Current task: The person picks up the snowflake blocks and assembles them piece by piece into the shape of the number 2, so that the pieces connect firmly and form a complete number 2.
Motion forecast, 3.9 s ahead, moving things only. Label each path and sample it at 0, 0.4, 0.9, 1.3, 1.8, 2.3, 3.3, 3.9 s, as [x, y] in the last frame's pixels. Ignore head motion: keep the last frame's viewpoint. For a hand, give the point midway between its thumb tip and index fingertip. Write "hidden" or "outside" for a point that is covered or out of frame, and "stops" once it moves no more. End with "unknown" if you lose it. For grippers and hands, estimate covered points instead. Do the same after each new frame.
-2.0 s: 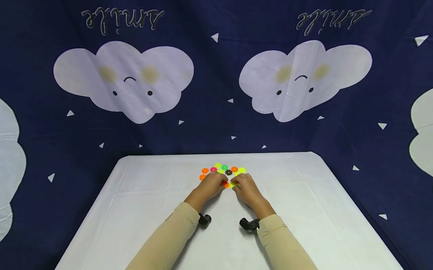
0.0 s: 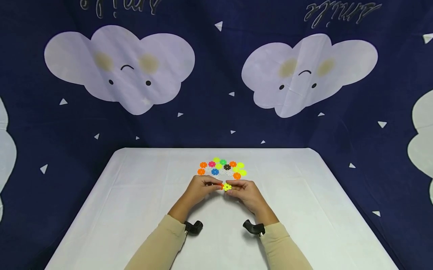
orange snowflake block: [221, 185] [222, 189] [217, 182] [212, 182] [210, 179] stops
yellow snowflake block: [227, 187] [227, 191] [224, 184] [219, 183] [217, 180] stops
left hand: [223, 186] [223, 189] [223, 184] [219, 184] [217, 180] stops
right hand: [227, 188] [226, 191] [224, 185] [221, 185] [232, 179] [232, 180] [224, 177] [218, 179]

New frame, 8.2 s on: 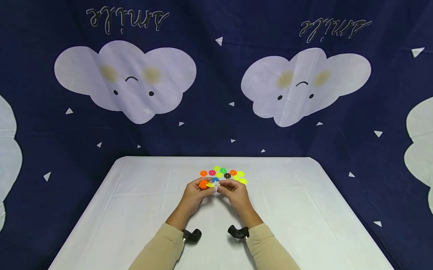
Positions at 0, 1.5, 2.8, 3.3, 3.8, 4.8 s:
orange snowflake block: hidden [235, 184] [216, 186] stops
right hand: [219, 186] [237, 186] [219, 190] stops

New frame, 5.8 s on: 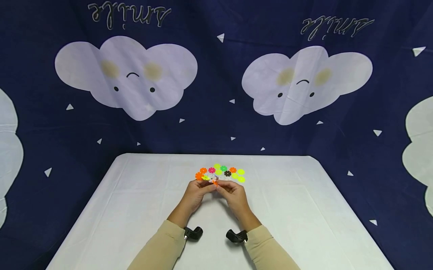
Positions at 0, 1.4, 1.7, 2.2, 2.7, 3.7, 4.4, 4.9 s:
yellow snowflake block: [242, 179] [239, 182] [232, 182] [218, 185] stops
right hand: [217, 186] [238, 182] [231, 183] [219, 186] [217, 187] [217, 184] [220, 183] [221, 183]

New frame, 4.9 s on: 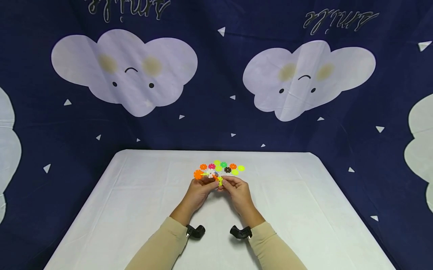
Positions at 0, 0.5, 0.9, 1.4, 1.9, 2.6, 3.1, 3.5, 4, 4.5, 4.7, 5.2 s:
orange snowflake block: [198, 175] [197, 181] [198, 176] [189, 174] [189, 178] stops
yellow snowflake block: [204, 174] [204, 178] [204, 175] [195, 172] [194, 176] stops
white snowflake block: [211, 173] [209, 175] [209, 174] [200, 170] stops
orange snowflake block: [216, 177] [216, 178] [215, 177] [206, 172] stops
yellow snowflake block: [220, 181] [220, 181] [218, 180] [212, 174] stops
white snowflake block: [228, 176] [228, 176] [228, 176] [228, 176] [228, 176] [222, 178] [217, 181] stops
left hand: [215, 183] [220, 180] [217, 180] [206, 176] [210, 175] [208, 174] [209, 173] stops
right hand: [222, 180] [224, 179] [224, 179] [234, 179] [228, 176] [224, 178] [220, 180] [216, 183] [217, 182] [218, 181] [217, 181] [215, 184]

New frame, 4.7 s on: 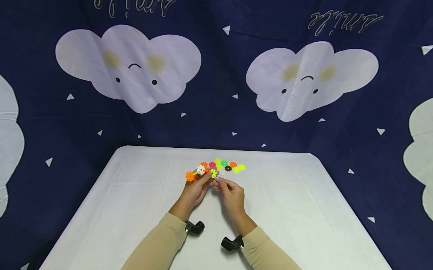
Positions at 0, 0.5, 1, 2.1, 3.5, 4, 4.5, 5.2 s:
orange snowflake block: [190, 176] [190, 176] [192, 180] [193, 172] [185, 172] stops
yellow snowflake block: [196, 173] [195, 174] [197, 177] [199, 171] [190, 168] stops
white snowflake block: [201, 170] [201, 170] [202, 173] [205, 170] [195, 165] stops
orange snowflake block: [208, 171] [208, 172] [209, 173] [212, 172] [201, 167] stops
yellow snowflake block: [214, 173] [214, 174] [215, 175] [217, 175] [207, 168] stops
white snowflake block: [216, 179] [216, 180] [218, 180] [220, 180] [210, 173] stops
right hand: [218, 179] [216, 182] [219, 181] [218, 182] [214, 185] [209, 179] [210, 178] [214, 180]

